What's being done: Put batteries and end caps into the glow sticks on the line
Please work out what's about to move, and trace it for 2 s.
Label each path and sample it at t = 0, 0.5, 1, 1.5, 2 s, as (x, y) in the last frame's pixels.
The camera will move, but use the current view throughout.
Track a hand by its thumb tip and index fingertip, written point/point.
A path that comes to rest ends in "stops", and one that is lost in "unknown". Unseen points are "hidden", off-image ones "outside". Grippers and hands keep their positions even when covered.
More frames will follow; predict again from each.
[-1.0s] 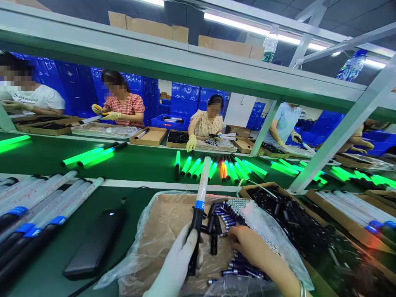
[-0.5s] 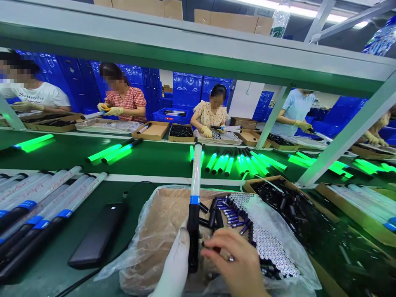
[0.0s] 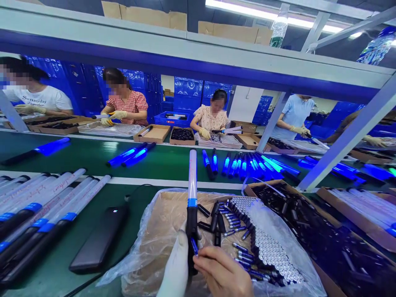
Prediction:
glow stick with black handle and blue band: (192, 207) (197, 211) (202, 213) (204, 214) (205, 214)
left hand: (188, 231)/(194, 226) (197, 237)/(199, 225) (196, 234)/(201, 229) unknown
right hand: (201, 264)/(193, 262) (221, 236)/(220, 237) (229, 233)/(224, 229) (208, 238)/(209, 222) (241, 241)/(235, 248)

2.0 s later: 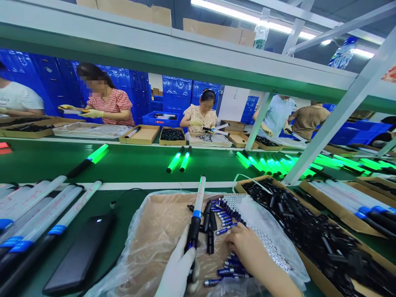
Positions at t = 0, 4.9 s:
right hand: (233, 240)/(228, 247) (280, 192)/(284, 196)

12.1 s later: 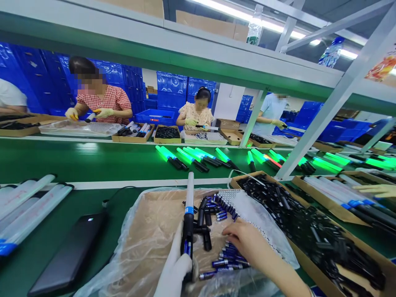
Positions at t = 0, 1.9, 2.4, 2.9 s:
glow stick with black handle and blue band: (189, 214) hidden hidden (194, 207)
black plastic battery cap: hidden hidden (305, 192) (195, 257)
right hand: (230, 235)/(221, 237) (287, 197)/(289, 196) (305, 198)/(304, 198) (196, 254)/(192, 253)

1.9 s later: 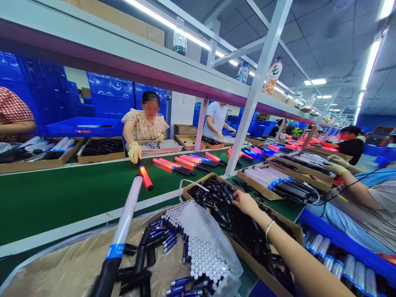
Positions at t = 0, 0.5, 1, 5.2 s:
glow stick with black handle and blue band: hidden hidden outside (152, 175)
black plastic battery cap: hidden (244, 191) outside hidden
right hand: (233, 198)/(235, 196) (244, 196)/(245, 196) outside (151, 290)/(150, 293)

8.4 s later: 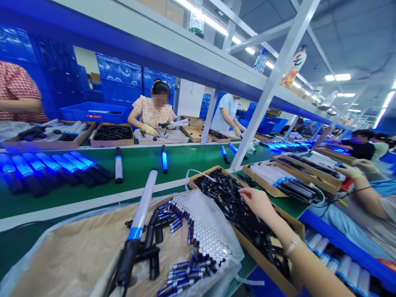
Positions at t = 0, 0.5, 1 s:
black plastic battery cap: hidden (233, 190) outside
right hand: (243, 194)/(239, 194) (234, 192)/(233, 179) outside

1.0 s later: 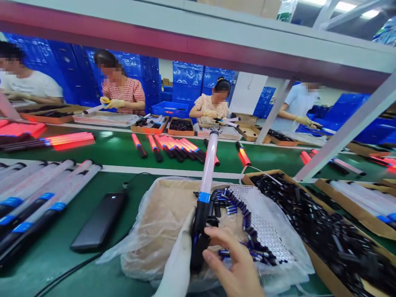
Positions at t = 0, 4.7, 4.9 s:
glow stick with black handle and blue band: (204, 199) (72, 143) (72, 143)
glow stick with black handle and blue band: hidden (87, 184) (152, 189)
left hand: (191, 228)/(194, 214) (87, 216)/(90, 191) (150, 232)/(149, 194)
right hand: (206, 251)/(201, 234) (231, 232)/(221, 229) (237, 245)/(227, 246)

